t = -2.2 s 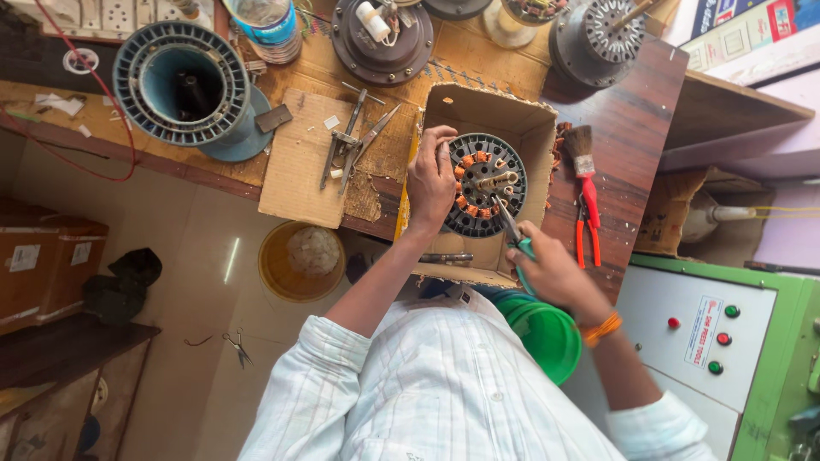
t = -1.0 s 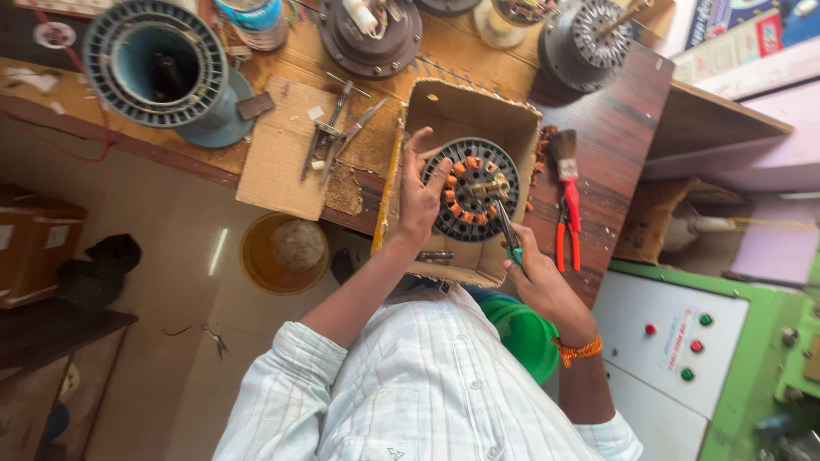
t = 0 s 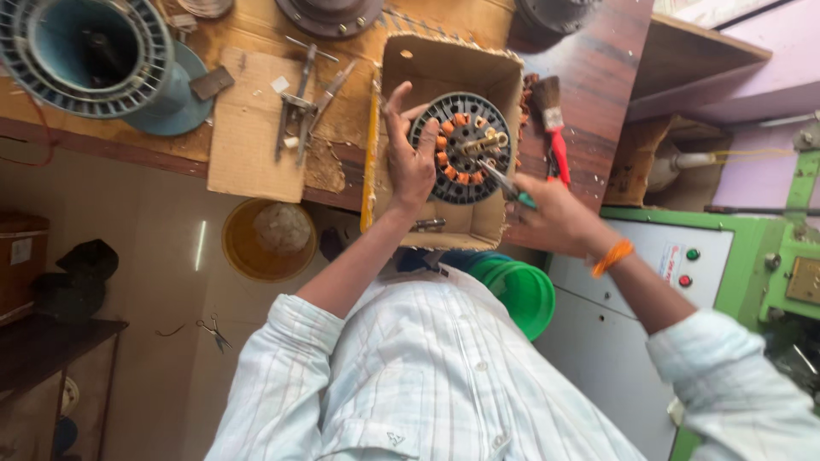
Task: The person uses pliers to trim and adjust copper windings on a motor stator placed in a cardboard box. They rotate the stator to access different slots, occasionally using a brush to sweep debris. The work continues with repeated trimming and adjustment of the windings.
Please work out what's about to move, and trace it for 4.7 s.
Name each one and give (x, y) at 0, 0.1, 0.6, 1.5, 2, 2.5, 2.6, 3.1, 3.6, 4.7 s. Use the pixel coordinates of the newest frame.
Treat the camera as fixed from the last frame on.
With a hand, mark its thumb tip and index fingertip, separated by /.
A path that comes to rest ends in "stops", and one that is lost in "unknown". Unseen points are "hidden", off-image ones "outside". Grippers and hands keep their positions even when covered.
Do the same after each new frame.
green-handled pliers: (514, 190) (515, 190) (587, 187) (562, 151) (563, 209) (561, 217) (535, 213) (482, 175) (489, 186) (543, 168)
motor stator with copper windings: (466, 149) (463, 145) (451, 135) (425, 127) (425, 127) (425, 127) (425, 127) (442, 128) (433, 127) (417, 125)
copper coil piece: (478, 177) (479, 170) (595, 131) hidden hidden hidden hidden hidden hidden hidden
left hand: (433, 120)/(402, 85) (434, 122)/(403, 86) (414, 122)/(393, 95) (549, 192)/(550, 160) (578, 84)/(573, 73) (496, 66)/(509, 54) (437, 34)/(440, 29) (452, 124)/(442, 83) (460, 164)/(430, 79) (420, 104)/(401, 70)
right hand: (513, 209)/(509, 197) (517, 213)/(511, 209) (591, 189)/(574, 177) (576, 148)/(567, 158) (568, 211)/(560, 218) (576, 223)/(567, 196) (549, 224)/(540, 192) (486, 199)/(481, 162) (488, 198)/(501, 158) (538, 170)/(530, 177)

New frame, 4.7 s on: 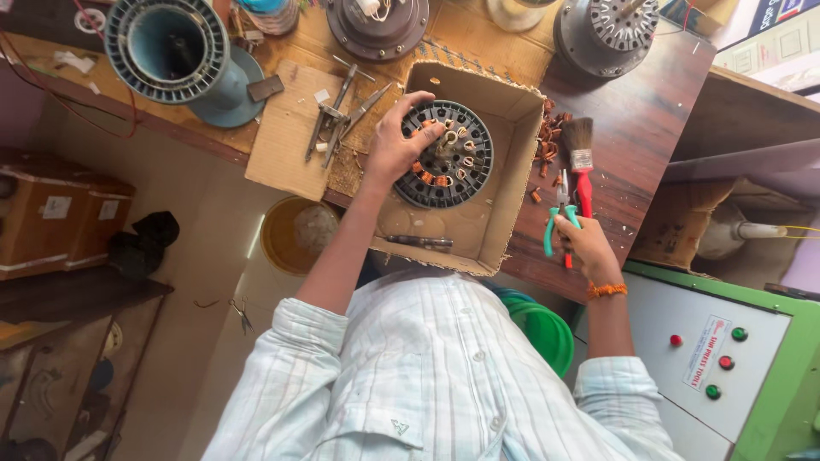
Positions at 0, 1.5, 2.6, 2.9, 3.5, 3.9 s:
green-handled pliers: (562, 215) (573, 241) (484, 225) (496, 228) (570, 211) (566, 193)
motor stator with copper windings: (443, 152) (453, 149) (464, 159) (468, 165) (471, 162) (461, 153)
copper coil piece: hidden hidden hidden (478, 189) (584, 156) hidden
left hand: (442, 134)/(431, 102) (590, 144)/(590, 145) (486, 188)/(443, 106) (464, 153)/(436, 100) (465, 128)/(458, 104) (464, 126)/(441, 75)
right hand: (556, 216)/(549, 221) (584, 251)/(585, 235) (478, 237)/(496, 205) (491, 242)/(491, 239) (572, 213)/(553, 219) (579, 189)/(574, 190)

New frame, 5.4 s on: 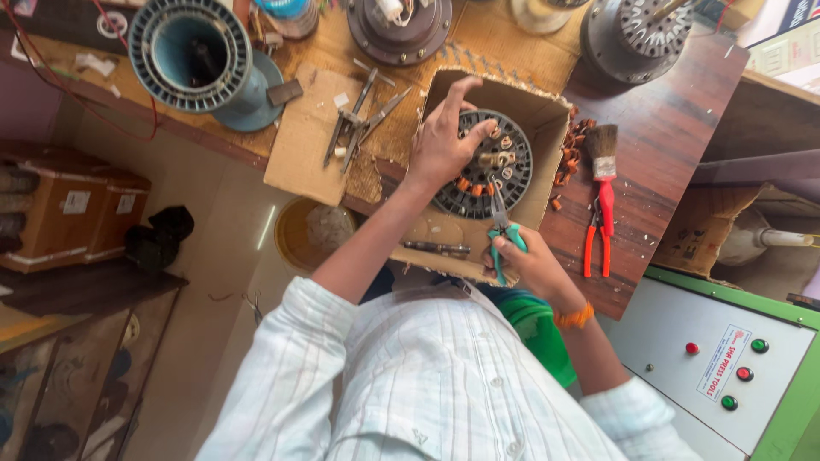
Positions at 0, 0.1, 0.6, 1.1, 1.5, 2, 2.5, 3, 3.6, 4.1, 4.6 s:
green-handled pliers: (504, 233) (503, 239) (583, 250) (593, 203) (610, 224) (594, 277) (552, 259) (497, 214) (503, 226) (582, 242) (595, 211)
left hand: (492, 124)/(474, 82) (492, 125)/(474, 77) (487, 128)/(477, 108) (476, 127)/(461, 92) (551, 214)/(557, 197) (638, 159)/(633, 135) (526, 93)/(534, 93) (463, 98)/(464, 100) (503, 138)/(477, 104) (496, 137)/(487, 102) (478, 120)/(449, 96)
right hand: (495, 239)/(492, 240) (507, 236)/(491, 242) (570, 245)/(572, 258) (599, 204)/(593, 193) (628, 232)/(618, 218) (597, 290)/(597, 273) (572, 273)/(565, 250) (494, 233)/(504, 204) (487, 230)/(494, 236) (572, 229)/(565, 237) (610, 218)/(604, 208)

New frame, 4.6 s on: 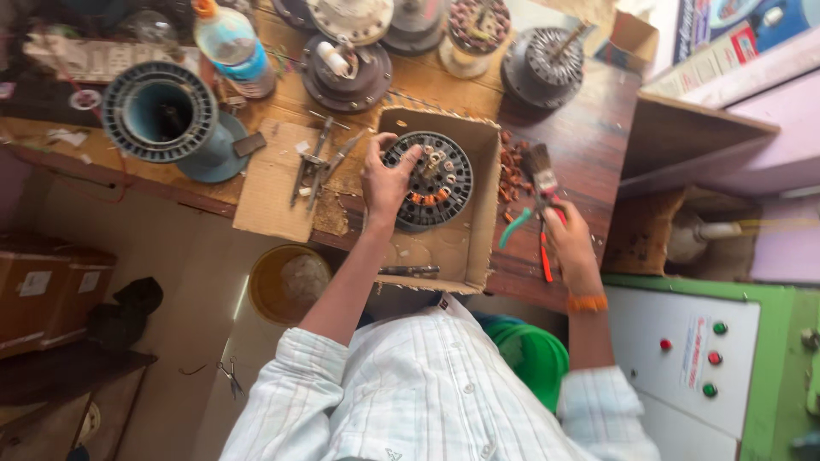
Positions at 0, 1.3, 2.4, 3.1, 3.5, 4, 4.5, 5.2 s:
green-handled pliers: (534, 213) (471, 227) (531, 212) (543, 253) (519, 261) (462, 220) (472, 218) (527, 208)
motor stator with copper windings: (429, 175) (426, 174) (433, 183) (448, 169) (448, 169) (423, 171) stops
copper coil piece: hidden hidden hidden hidden hidden (438, 190) (481, 175) (532, 158)
left hand: (419, 148)/(392, 134) (443, 182)/(391, 136) (445, 167)/(443, 157) (550, 163)/(548, 159) (480, 158)/(486, 146) (453, 205)/(417, 152) (446, 191)/(405, 129) (430, 176)/(407, 133)
right hand: (547, 215)/(542, 210) (469, 238)/(472, 232) (541, 204)/(538, 207) (557, 258)/(544, 248) (542, 264)/(528, 250) (462, 231)/(458, 205) (465, 227)/(476, 217) (523, 211)/(511, 218)

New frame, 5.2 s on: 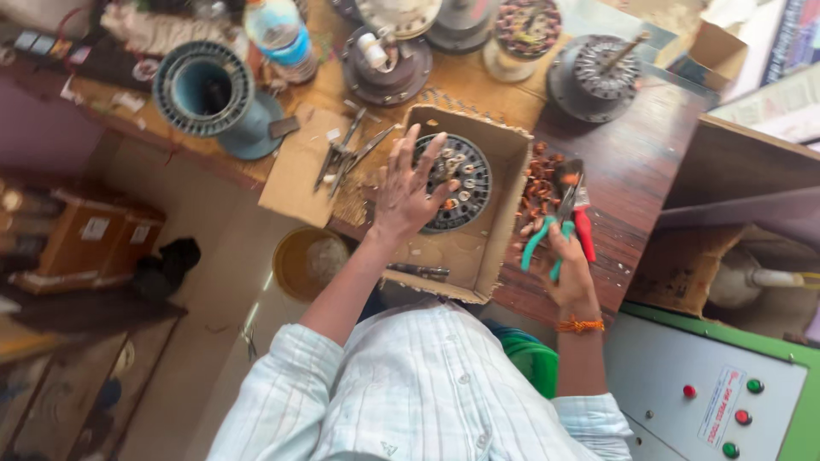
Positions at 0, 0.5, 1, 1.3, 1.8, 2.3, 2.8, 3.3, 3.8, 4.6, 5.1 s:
green-handled pliers: (556, 230) (568, 234) (561, 280) (551, 304) (488, 285) (465, 254) (464, 246) (468, 233) (491, 243) (564, 260) (575, 265)
motor stator with copper windings: (450, 181) (456, 186) (455, 186) (455, 186) (455, 186) (449, 181) (448, 184) (451, 189) (452, 184) (450, 179) (471, 177)
left hand: (455, 182)/(439, 135) (463, 179)/(455, 151) (567, 214)/(574, 206) (564, 187)/(559, 167) (445, 115)/(441, 108) (434, 146)/(435, 136) (433, 149)/(438, 145) (441, 154)/(425, 126) (443, 150)/(418, 116) (425, 139)/(430, 134) (472, 182)/(470, 161)
right hand: (551, 232)/(536, 238) (578, 218)/(568, 226) (572, 274)/(560, 273) (557, 307)/(545, 310) (491, 287)/(492, 262) (469, 262)/(478, 237) (466, 257)/(474, 227) (476, 261)/(484, 214) (489, 258)/(495, 254) (556, 251)/(560, 261) (597, 273)/(588, 273)

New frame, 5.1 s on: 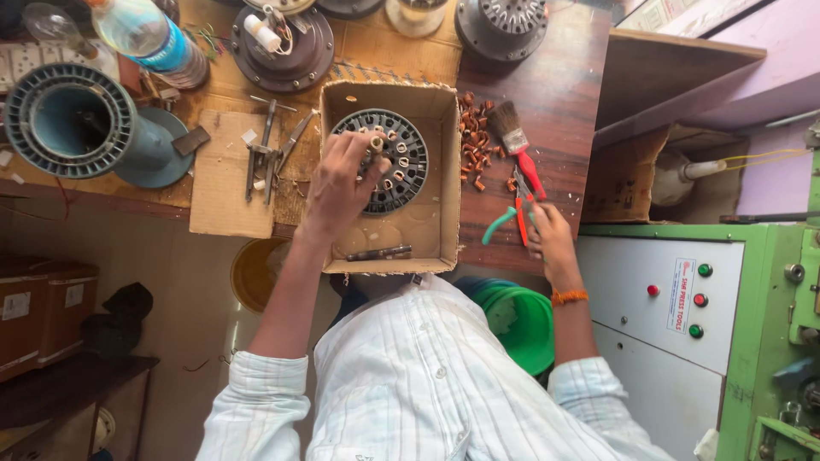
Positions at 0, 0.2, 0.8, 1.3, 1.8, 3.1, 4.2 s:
green-handled pliers: (516, 213) (560, 240) (544, 218) (545, 251) hidden (555, 222) (384, 230)
motor stator with copper windings: (379, 159) (381, 156) (334, 163) (355, 161) (332, 168) (370, 162) (355, 169)
left hand: (384, 163)/(376, 140) (384, 145)/(373, 133) (272, 137)/(297, 130) (300, 142)/(327, 136) (302, 232)/(306, 223) (391, 211)/(380, 120) (387, 190)/(313, 136)
right hand: (538, 213)/(531, 215) (581, 238)/(571, 247) (547, 211)/(550, 204) (385, 164)/(404, 91) (345, 206)/(321, 116) (557, 214)/(566, 204) (394, 237)/(399, 203)

